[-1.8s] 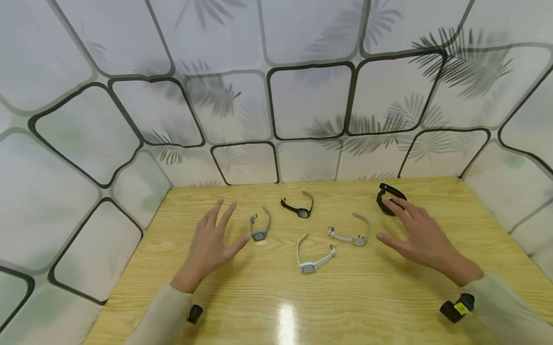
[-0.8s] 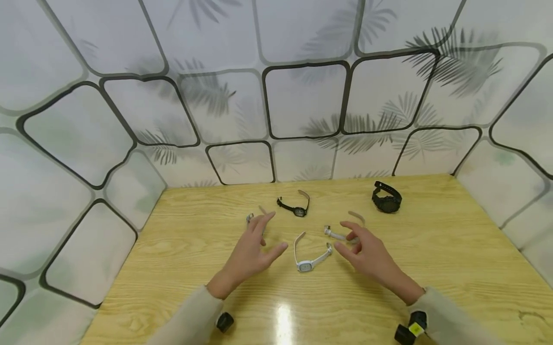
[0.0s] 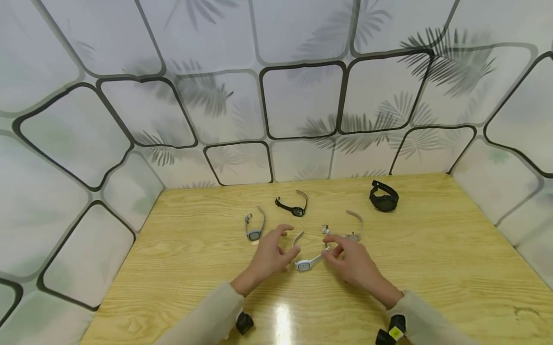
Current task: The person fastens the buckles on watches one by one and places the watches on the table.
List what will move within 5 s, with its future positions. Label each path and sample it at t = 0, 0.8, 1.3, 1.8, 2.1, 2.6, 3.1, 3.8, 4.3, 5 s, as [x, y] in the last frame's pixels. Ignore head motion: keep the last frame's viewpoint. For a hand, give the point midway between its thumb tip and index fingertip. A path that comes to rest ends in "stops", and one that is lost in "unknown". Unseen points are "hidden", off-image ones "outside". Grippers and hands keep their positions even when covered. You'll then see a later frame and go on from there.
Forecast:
white wristwatch: [305, 265] [306, 265] [307, 266] [308, 257] [310, 253] [310, 250] [311, 249] [312, 257] [313, 260] [314, 262]
left hand: [297, 237] [302, 248] [301, 249] [300, 235] [301, 232] [302, 229] [303, 228] [298, 230] [297, 227] [306, 237]
right hand: [322, 245] [317, 247] [316, 248] [318, 238] [319, 235] [317, 228] [318, 220] [318, 223] stops

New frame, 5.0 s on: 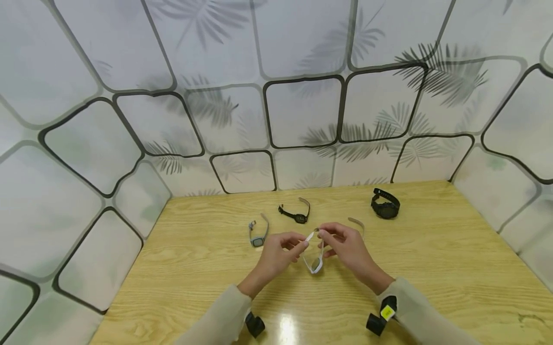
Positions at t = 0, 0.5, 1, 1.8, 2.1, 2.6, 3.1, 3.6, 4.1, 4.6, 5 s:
white wristwatch: [315, 265] [313, 265] [313, 265] [313, 264] [314, 265] [315, 265] [316, 265] [316, 263] [316, 257] [317, 255] [318, 253]
left hand: [308, 241] [307, 240] [308, 239] [306, 236] [305, 237] [307, 237] [307, 238] [309, 239] [306, 231] [302, 230] [301, 229]
right hand: [317, 230] [314, 231] [312, 233] [308, 238] [310, 240] [308, 243] [308, 244] [306, 244] [308, 240] stops

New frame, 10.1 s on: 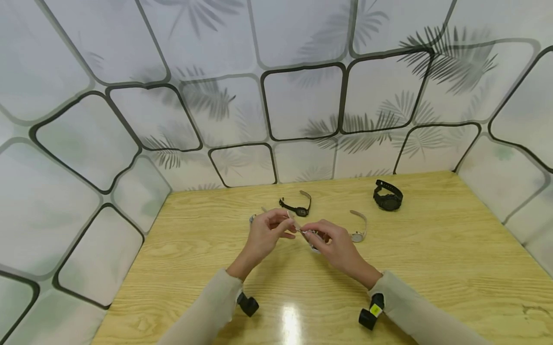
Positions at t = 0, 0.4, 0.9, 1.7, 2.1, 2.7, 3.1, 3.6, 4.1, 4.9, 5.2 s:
left hand: [294, 220] [295, 221] [298, 222] [302, 224] [303, 224] [302, 222] [300, 221] [302, 224] stops

